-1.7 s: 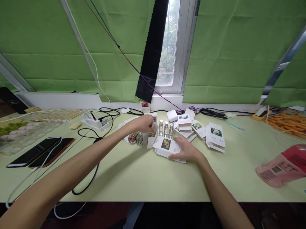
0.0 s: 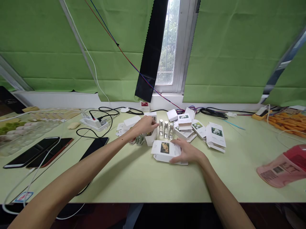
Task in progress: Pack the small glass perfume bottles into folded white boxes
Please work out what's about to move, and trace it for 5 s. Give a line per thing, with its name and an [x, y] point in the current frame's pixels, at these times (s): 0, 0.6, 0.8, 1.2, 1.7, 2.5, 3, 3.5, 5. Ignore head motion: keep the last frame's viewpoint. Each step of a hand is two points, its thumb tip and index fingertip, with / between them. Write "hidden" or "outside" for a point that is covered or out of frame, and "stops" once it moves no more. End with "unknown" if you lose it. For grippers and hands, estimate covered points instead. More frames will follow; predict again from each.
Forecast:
white box with yellow flower picture: [166, 151] [160, 154] [160, 154] [163, 143] [194, 118] [180, 112] stops
white cardboard insert: [152, 136] [153, 133] [153, 131] [151, 110] [173, 104] hidden hidden hidden hidden
white box with yellow flower picture: [151, 116] [151, 116] [151, 116] [151, 116] [151, 116] [151, 119] [157, 120] [161, 150] [159, 152]
left hand: [160, 125]/[151, 131] [161, 120]/[152, 128] [159, 117]/[151, 125] [154, 95]/[149, 103] [175, 92]/[173, 97] [153, 117]/[149, 116] [158, 116]/[155, 117] [157, 149]/[153, 154] [146, 144]/[148, 150]
right hand: [170, 163]/[169, 144] [166, 168]/[163, 146] [165, 168]/[163, 145] [166, 157]/[166, 136] [188, 126]/[201, 119] [183, 129]/[182, 129] [170, 137]/[167, 133] [167, 142]/[166, 148] [173, 145]/[171, 144]

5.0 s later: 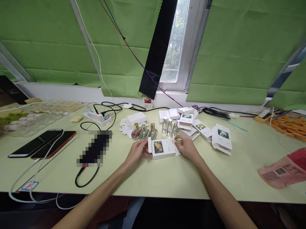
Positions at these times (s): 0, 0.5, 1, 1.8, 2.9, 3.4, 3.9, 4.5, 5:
white box with yellow flower picture: [163, 148] [162, 148] [162, 149] [163, 148] [167, 145] [172, 140] [176, 126] [181, 106] [166, 99]
white cardboard insert: hidden hidden hidden hidden [153, 144] [153, 142] [129, 114] [136, 119] hidden
left hand: [150, 140]/[151, 146] [152, 151]/[156, 147] [154, 155]/[156, 151] [138, 149]/[136, 148] [151, 146]/[156, 159] [148, 141]/[144, 156] [126, 113]/[124, 118] [139, 120]/[139, 115] [140, 127]/[140, 121]
right hand: [176, 142]/[174, 142] [169, 143]/[168, 137] [167, 158]/[167, 140] [168, 157]/[169, 140] [172, 157]/[170, 137] [173, 152]/[172, 132] unknown

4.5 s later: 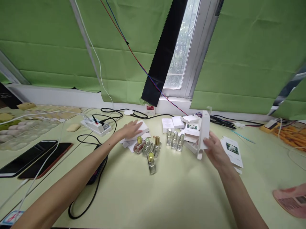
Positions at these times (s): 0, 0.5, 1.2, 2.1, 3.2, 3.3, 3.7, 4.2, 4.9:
white box with yellow flower picture: [204, 134] [175, 112] [164, 122] stops
left hand: [142, 130]/[142, 123] [143, 136]/[143, 129] [149, 130]/[149, 124] [152, 130]/[152, 123] [156, 131]/[157, 124] [156, 131]/[156, 124] [156, 131]/[157, 123] [156, 131]/[157, 123] [145, 138]/[142, 131]
right hand: [202, 137]/[200, 131] [176, 119]/[181, 114] [166, 129]/[169, 122] unknown

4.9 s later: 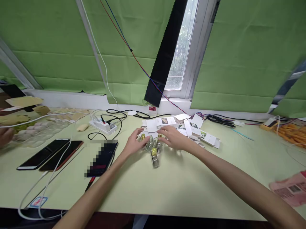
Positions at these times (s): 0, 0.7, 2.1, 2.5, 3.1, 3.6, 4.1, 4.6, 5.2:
perfume bottle with yellow cap: [154, 158] [154, 158] [156, 154] [156, 152] [156, 152] [165, 147] [169, 143] hidden hidden
pink perfume bottle: [142, 139] [142, 142] [145, 152] [145, 150] [145, 149] [155, 144] [158, 141] hidden hidden
perfume bottle with pale green cap: [149, 144] [148, 144] [150, 156] [150, 155] [150, 154] [159, 148] [163, 143] hidden hidden
perfume bottle with tall gold cap: [159, 144] [160, 147] [162, 153] [161, 152] [162, 152] [171, 147] [174, 144] hidden hidden
bunch of silver-capped perfume bottles: hidden hidden [173, 137] [172, 135] [175, 143] [181, 146] [183, 143] [183, 147] [183, 147]
left hand: [149, 136]/[145, 130] [149, 146]/[144, 136] [159, 158]/[140, 143] [158, 157]/[141, 142] [159, 156]/[142, 142] [168, 152]/[153, 136] [168, 143]/[157, 132] [162, 142]/[161, 144] [164, 140]/[163, 139]
right hand: [159, 139]/[157, 133] [159, 149]/[153, 139] [169, 142]/[175, 127] [166, 138]/[171, 126] [170, 146]/[172, 135] [175, 149]/[179, 135] [180, 133]/[182, 127] [158, 137]/[160, 139] [161, 132]/[162, 134]

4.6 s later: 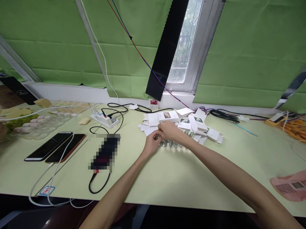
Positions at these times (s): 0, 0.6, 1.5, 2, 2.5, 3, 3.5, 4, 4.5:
left hand: [164, 136]/[163, 138] [166, 135]/[165, 133] [166, 135]/[166, 133] [167, 132]/[168, 131] [172, 138]/[171, 132] [173, 137]/[171, 134] [173, 130]/[172, 132] [178, 129]/[176, 131] [180, 138]/[177, 133]
right hand: [159, 131]/[162, 134] [163, 127]/[164, 129] [166, 127]/[169, 130] [167, 128]/[170, 131] [170, 133]/[171, 134] [173, 127]/[170, 128] [176, 126]/[176, 129] [179, 134]/[179, 133] [181, 134]/[180, 134]

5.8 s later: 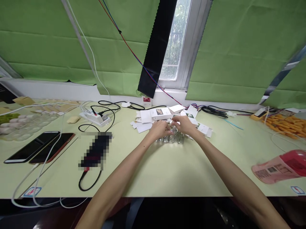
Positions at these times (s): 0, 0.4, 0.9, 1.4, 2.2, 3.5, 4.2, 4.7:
left hand: [174, 133]/[169, 134] [177, 134]/[174, 131] [174, 129]/[174, 129] [178, 134]/[176, 132] [179, 131]/[179, 130] [173, 125]/[176, 125] [182, 135]/[179, 135] [183, 136]/[179, 133]
right hand: [173, 123]/[170, 121] [175, 125]/[175, 125] [175, 127]/[175, 128] [176, 128]/[176, 130] [179, 125]/[176, 126] [175, 135]/[175, 124] [181, 129]/[183, 133] [184, 125]/[180, 126]

